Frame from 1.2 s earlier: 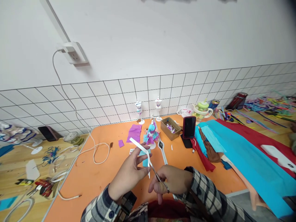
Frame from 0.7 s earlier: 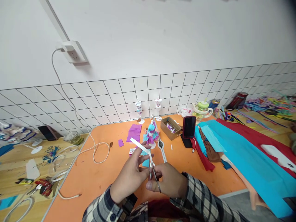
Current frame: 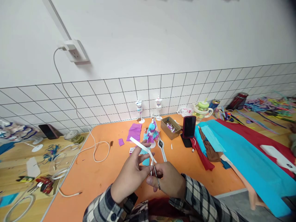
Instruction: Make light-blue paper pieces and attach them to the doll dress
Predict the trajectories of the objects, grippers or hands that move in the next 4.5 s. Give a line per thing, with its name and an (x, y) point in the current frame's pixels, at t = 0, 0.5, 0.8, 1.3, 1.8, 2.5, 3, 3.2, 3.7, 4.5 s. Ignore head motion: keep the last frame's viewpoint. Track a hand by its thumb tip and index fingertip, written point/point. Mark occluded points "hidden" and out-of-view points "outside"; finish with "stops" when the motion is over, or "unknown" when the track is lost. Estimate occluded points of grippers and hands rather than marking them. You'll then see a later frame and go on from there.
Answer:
white double-sided tape roll: (140, 145) (140, 145) (140, 145) (138, 143) (128, 138) (137, 142) (137, 143) (136, 143) (139, 143) (142, 143)
small metal scissors: (156, 175) (156, 175) (156, 175) (154, 180) (151, 185) (158, 158) (159, 158) (167, 165) (161, 181) (160, 180)
left hand: (151, 168)/(151, 146) (152, 167)/(151, 146) (151, 167)/(151, 145) (145, 148)/(148, 146) (134, 141)/(138, 140) (149, 158)/(146, 143) (149, 160)/(146, 142) (149, 160)/(145, 143) (152, 163)/(148, 144) (150, 167)/(151, 144)
right hand: (145, 182)/(150, 184) (147, 183)/(153, 185) (146, 183)/(153, 188) (145, 187)/(149, 192) (149, 193)/(145, 209) (149, 160)/(148, 156) (154, 158)/(152, 151) (157, 170)/(155, 161) (153, 196)/(155, 194) (155, 198)/(159, 198)

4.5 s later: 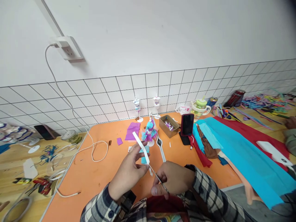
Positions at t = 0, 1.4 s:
small metal scissors: (158, 178) (167, 173)
right hand: (152, 196)/(156, 196) (156, 178)/(155, 175)

